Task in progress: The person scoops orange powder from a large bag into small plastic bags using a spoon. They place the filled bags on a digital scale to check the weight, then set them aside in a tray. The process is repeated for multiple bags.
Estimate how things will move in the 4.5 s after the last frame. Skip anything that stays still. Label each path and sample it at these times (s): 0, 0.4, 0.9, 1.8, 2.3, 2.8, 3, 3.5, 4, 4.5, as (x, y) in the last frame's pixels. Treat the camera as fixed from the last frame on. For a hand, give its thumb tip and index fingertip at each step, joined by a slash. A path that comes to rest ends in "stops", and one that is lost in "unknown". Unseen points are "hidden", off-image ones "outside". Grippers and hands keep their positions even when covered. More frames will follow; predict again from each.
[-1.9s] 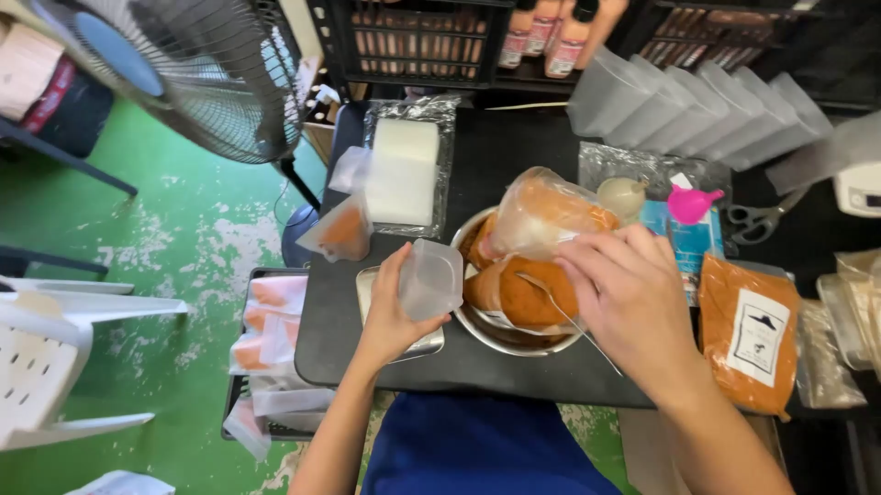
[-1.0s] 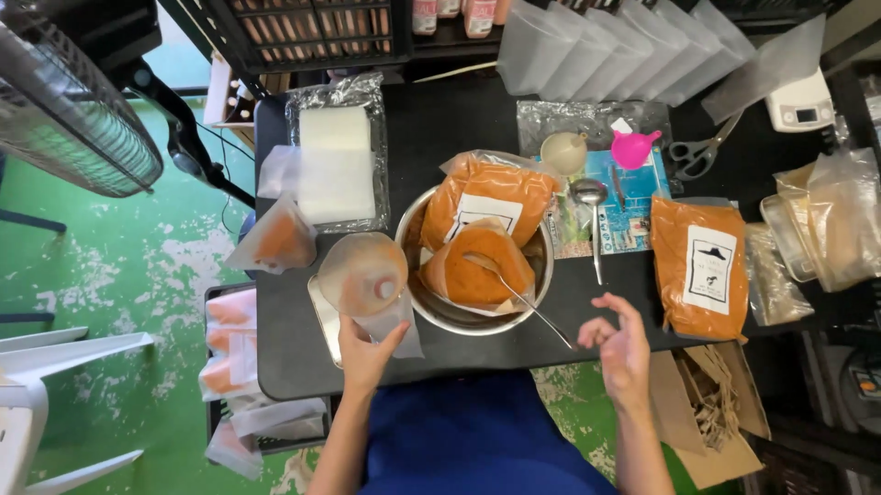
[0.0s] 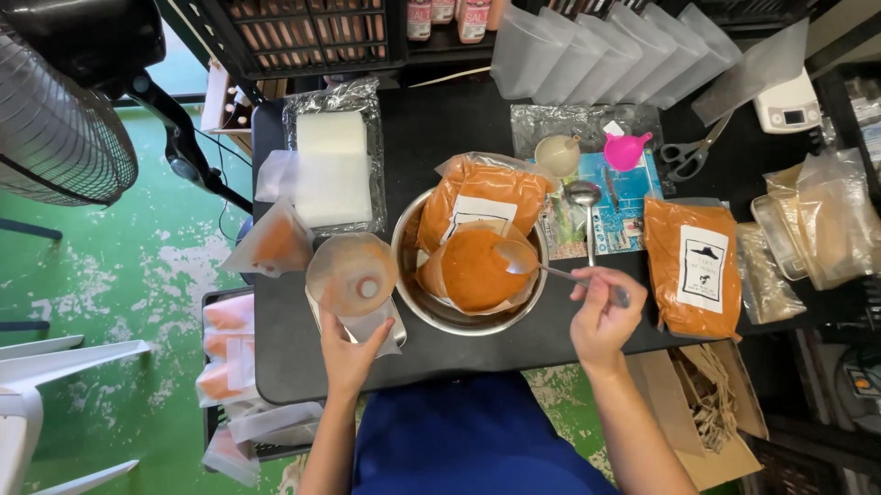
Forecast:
large translucent funnel: (354, 278) (363, 277) (364, 283) (384, 284) (426, 276) (430, 294) (430, 299) (419, 299) (374, 292) (401, 291)
long metal spoon: (556, 272) (543, 266) (543, 274) (538, 294) (571, 278) (491, 330) (469, 345) (496, 339) (507, 303) (543, 297)
small frosted plastic pouch: (365, 319) (374, 318) (372, 325) (369, 317) (360, 305) (414, 322) (405, 323) (385, 325) (367, 326) (364, 322)
left hand: (395, 322)/(335, 275) (403, 324)/(343, 275) (400, 330)/(341, 280) (400, 330)/(341, 275) (405, 322)/(369, 263) (441, 324)/(375, 281) (441, 326)/(370, 288) (431, 326)/(364, 289) (392, 327)/(328, 289) (397, 334)/(348, 283)
right hand: (600, 275)/(603, 276) (585, 261)/(589, 262) (578, 276)/(580, 278) (599, 304)/(604, 303) (647, 278)/(654, 274) (536, 383)/(552, 393) (515, 401)/(520, 410) (542, 388)/(566, 407) (543, 319)/(543, 322) (612, 308)/(620, 308)

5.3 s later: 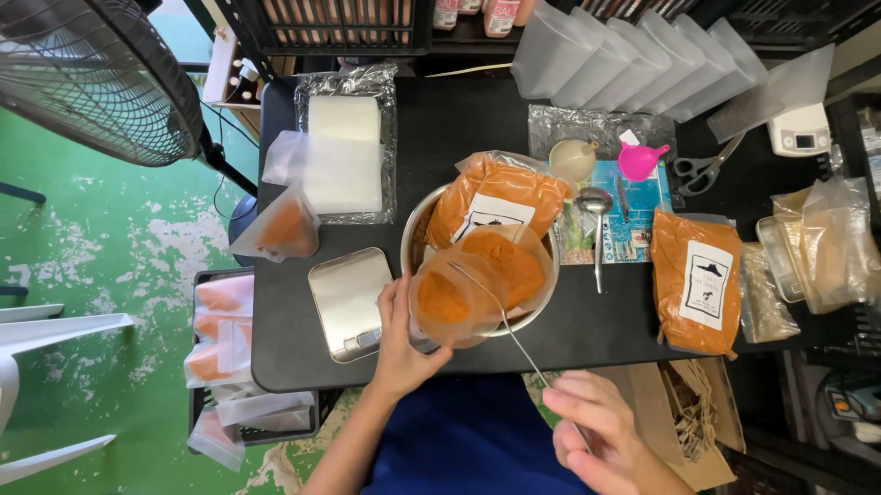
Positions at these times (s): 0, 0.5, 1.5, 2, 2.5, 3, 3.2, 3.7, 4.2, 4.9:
large translucent funnel: (456, 298) (439, 291) (428, 285) (464, 301) (444, 313) (407, 298) (386, 298) (391, 293) (432, 288) (433, 298)
long metal spoon: (518, 342) (548, 332) (579, 302) (548, 344) (498, 377) (577, 293) (532, 297) (537, 303) (575, 302) (478, 352)
small frosted plastic pouch: (396, 320) (414, 323) (390, 306) (427, 321) (410, 326) (395, 331) (378, 331) (377, 323) (398, 309) (413, 328)
left hand: (450, 341)/(408, 273) (437, 334)/(387, 271) (404, 328)/(374, 264) (460, 340)/(408, 272) (452, 347)/(389, 288) (419, 338)/(367, 282) (402, 335)/(342, 282) (400, 333)/(344, 279) (411, 332)/(376, 270) (447, 334)/(383, 272)
right hand: (572, 442)/(577, 448) (599, 427)/(627, 443) (652, 311)/(661, 314) (612, 412)/(625, 420) (557, 457)/(538, 418) (634, 332)/(648, 340) (546, 323)/(542, 328) (599, 314)/(607, 321) (650, 312)/(660, 321) (507, 415)/(498, 386)

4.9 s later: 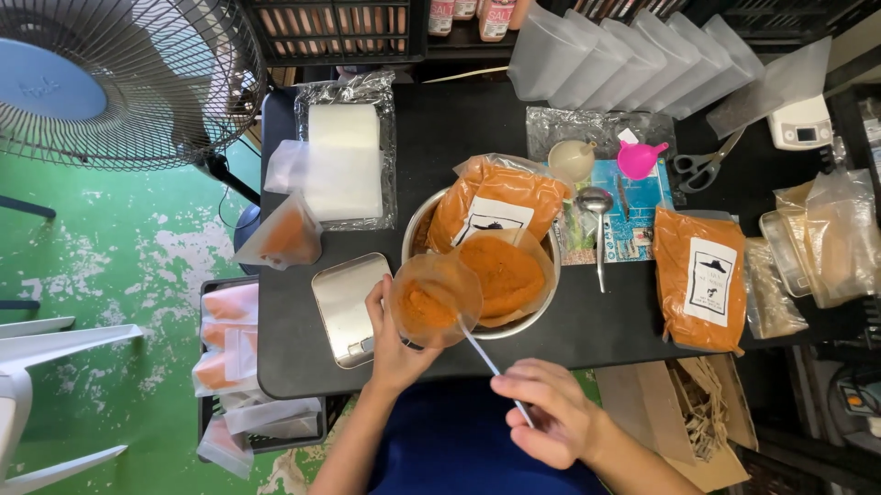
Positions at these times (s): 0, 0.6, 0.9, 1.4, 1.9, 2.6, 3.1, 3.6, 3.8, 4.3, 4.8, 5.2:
large translucent funnel: (435, 300) (417, 293) (396, 291) (395, 292) (393, 290) (389, 293) (385, 290) (384, 287) (388, 286) (384, 285) (384, 281) (395, 285)
long metal spoon: (480, 352) (567, 314) (524, 292) (531, 275) (508, 294) (537, 269) (541, 267) (551, 265) (522, 266) (479, 284) (540, 265) (508, 303)
small frosted plastic pouch: (416, 330) (404, 327) (390, 324) (388, 327) (386, 324) stops
left hand: (450, 335)/(385, 276) (427, 332)/(374, 274) (415, 327)/(365, 275) (413, 329)/(360, 276) (412, 328)/(359, 276) (409, 329)/(356, 278) (407, 326)/(350, 276) (408, 325)/(350, 273) (413, 325)/(357, 274) (408, 322)/(353, 273) (406, 319)/(350, 267) (411, 321)/(358, 269)
right hand: (511, 414)/(501, 385) (629, 386)/(648, 396) (554, 322)/(552, 331) (575, 278)/(579, 280) (540, 315)/(541, 328) (560, 282)/(560, 293) (580, 273)/(584, 280) (572, 266)/(576, 277) (544, 263)/(551, 275) (478, 320)/(482, 325) (565, 266)/(571, 282) (529, 314)/(531, 336)

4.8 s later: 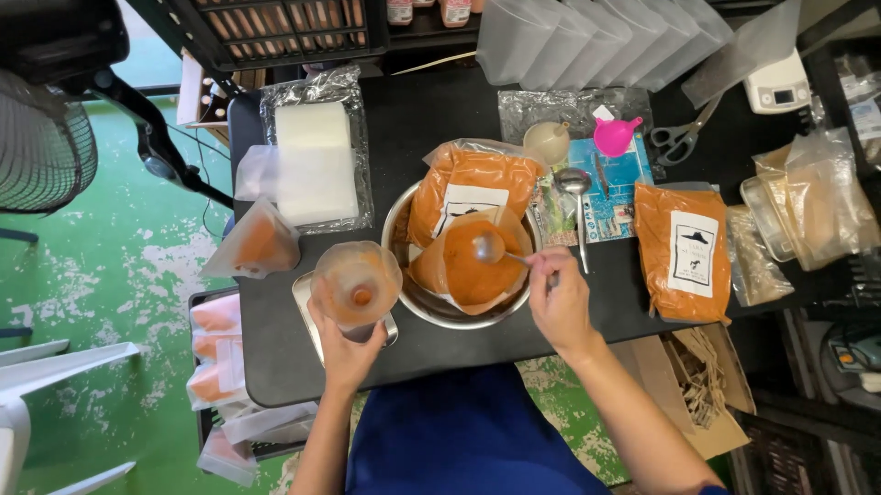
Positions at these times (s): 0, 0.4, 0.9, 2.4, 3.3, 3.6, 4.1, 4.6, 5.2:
large translucent funnel: (357, 285) (368, 288) (389, 286) (305, 305) (292, 310) (295, 311) stops
long metal spoon: (512, 256) (482, 298) (539, 289) (366, 323) (485, 300) (532, 285) (491, 292) (543, 290) (506, 266)
small frosted plastic pouch: (358, 319) (361, 323) (371, 315) (305, 330) stops
left hand: (383, 321)/(320, 274) (388, 323)/(329, 275) (389, 328)/(340, 274) (351, 347)/(229, 313) (322, 342)/(232, 297) (332, 341)/(230, 296) (337, 336)/(235, 292) (332, 336)/(230, 293) (329, 344)/(245, 290)
right hand: (537, 256)/(543, 271) (503, 307)/(507, 328) (604, 296)/(613, 307) (447, 381)/(459, 388) (522, 310)/(528, 314) (586, 289)/(595, 294) (522, 298)/(527, 309) (598, 296)/(606, 300) (568, 255)/(575, 258)

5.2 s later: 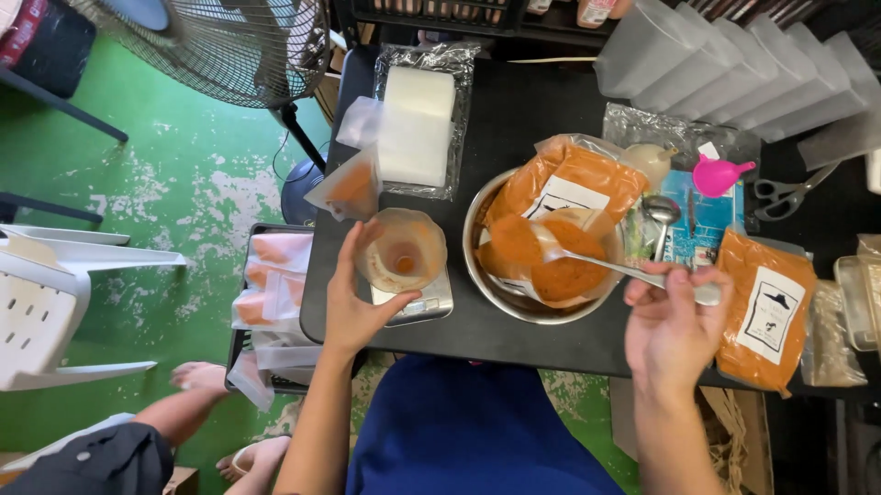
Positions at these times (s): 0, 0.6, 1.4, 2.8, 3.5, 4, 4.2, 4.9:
long metal spoon: (606, 265) (451, 293) (591, 282) (631, 301) (455, 279) (521, 278) (619, 283) (616, 293)
left hand: (418, 292)/(360, 220) (422, 292)/(360, 213) (417, 285)/(342, 214) (415, 287)/(340, 222) (426, 291)/(364, 217) (412, 286)/(353, 220) (410, 285)/(345, 219) (414, 285)/(339, 216)
right hand: (676, 270)/(688, 274) (475, 337)/(475, 353) (635, 296)/(638, 296) (696, 323)/(708, 327) (479, 316)/(483, 327) (579, 349)/(583, 353) (681, 306)/(692, 310) (678, 312)/(689, 318)

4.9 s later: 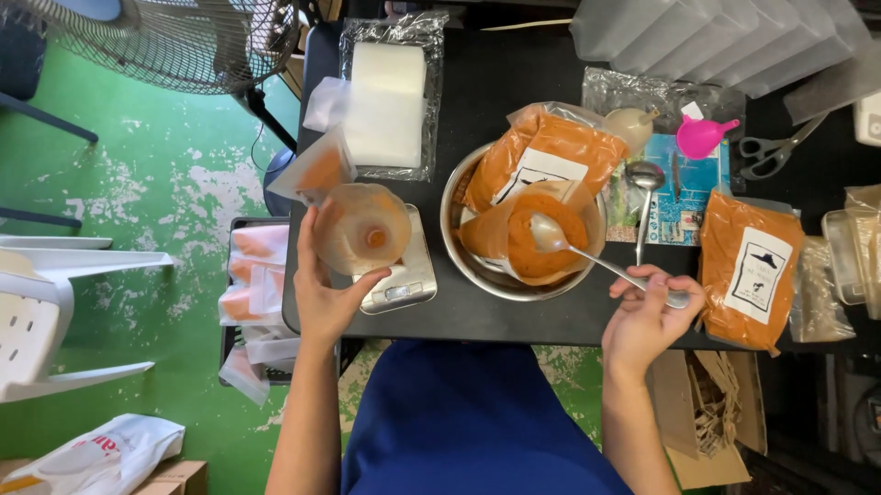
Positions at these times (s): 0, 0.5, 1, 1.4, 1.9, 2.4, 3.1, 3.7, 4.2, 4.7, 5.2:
large translucent funnel: (363, 230) (361, 232) (364, 232) (363, 230) (374, 228) (386, 231) (364, 234) (482, 194) (482, 186) stops
long metal spoon: (602, 264) (610, 269) (615, 269) (622, 265) (492, 244) (426, 280) (612, 256) (578, 250) (640, 241) (561, 266) (448, 249)
small frosted plastic pouch: (374, 255) (374, 255) (374, 255) (374, 255) (374, 255) (374, 255) (374, 255) (374, 255) (374, 255) (411, 241) (416, 242)
left hand: (390, 269)/(304, 203) (388, 271)/(301, 207) (388, 272)/(311, 208) (387, 271)/(311, 207) (404, 270)/(324, 197) (408, 276)/(335, 201) (389, 280)/(309, 210) (495, 236)/(455, 194) (338, 247)/(357, 298) (406, 242)/(394, 258) (402, 248)/(386, 259)
right hand: (665, 279)/(676, 284) (675, 284)/(685, 291) (684, 278)/(690, 286) (698, 275)/(703, 284) (574, 266)/(583, 272) (458, 329)/(460, 341) (669, 276)/(675, 279) (626, 263)/(617, 261) (726, 271)/(727, 263) (632, 250)/(621, 251) (456, 238)/(454, 238)

